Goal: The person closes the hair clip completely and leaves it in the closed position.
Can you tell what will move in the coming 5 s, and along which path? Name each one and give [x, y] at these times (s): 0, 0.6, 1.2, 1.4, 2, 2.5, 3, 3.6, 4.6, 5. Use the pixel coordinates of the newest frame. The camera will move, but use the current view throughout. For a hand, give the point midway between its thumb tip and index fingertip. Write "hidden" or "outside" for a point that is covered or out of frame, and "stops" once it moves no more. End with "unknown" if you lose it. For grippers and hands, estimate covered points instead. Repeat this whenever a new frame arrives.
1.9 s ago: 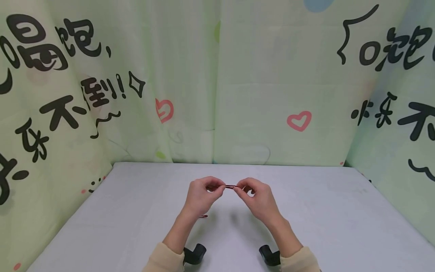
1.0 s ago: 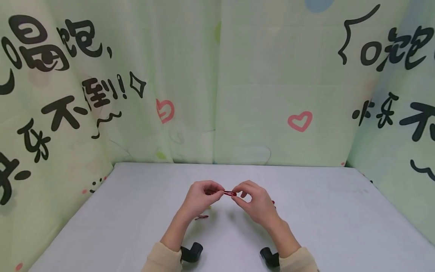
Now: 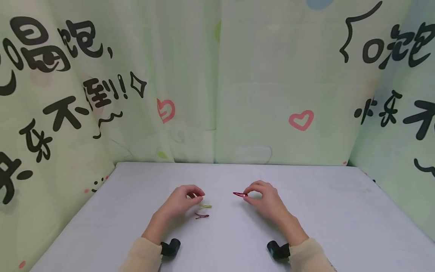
yellow snap hair clip: [205, 206] [205, 206] [205, 206] [205, 204] [204, 198] [207, 195] [214, 193] [228, 195] [232, 196] [232, 197]
left hand: [209, 196] [206, 201] [206, 202] [205, 202] [205, 197] [208, 194] [214, 192] [226, 194] [233, 196] [233, 195]
right hand: [249, 195] [255, 195] [256, 198] [256, 197] [258, 184] [259, 183] [254, 187] [243, 193] [244, 198] [243, 198]

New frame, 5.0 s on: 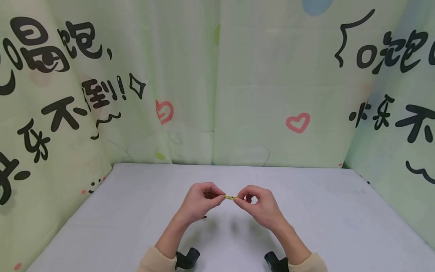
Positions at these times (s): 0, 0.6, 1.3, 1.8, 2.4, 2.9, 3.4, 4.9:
yellow snap hair clip: [230, 197] [231, 195] [232, 194] [231, 196] [230, 201] [236, 202] [243, 203] [244, 204]
red snap hair clip: [204, 218] [204, 218] [204, 218] [204, 218] [204, 218] [204, 218] [204, 218] [202, 197]
left hand: [230, 196] [231, 195] [232, 193] [231, 194] [217, 197] [204, 205] [202, 212] [203, 198]
right hand: [241, 198] [241, 198] [242, 195] [241, 196] [239, 202] [245, 202] [251, 202] [255, 190]

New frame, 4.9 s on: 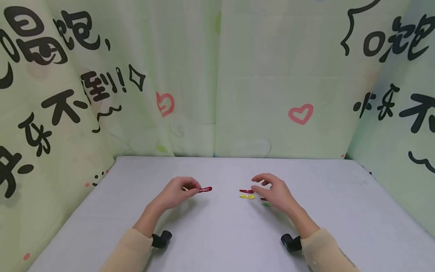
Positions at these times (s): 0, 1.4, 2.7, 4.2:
red snap hair clip: [205, 190] [228, 186] [231, 187] [238, 195]
left hand: [206, 190] [228, 184] stops
right hand: [257, 183] [239, 188] [241, 189] [246, 196]

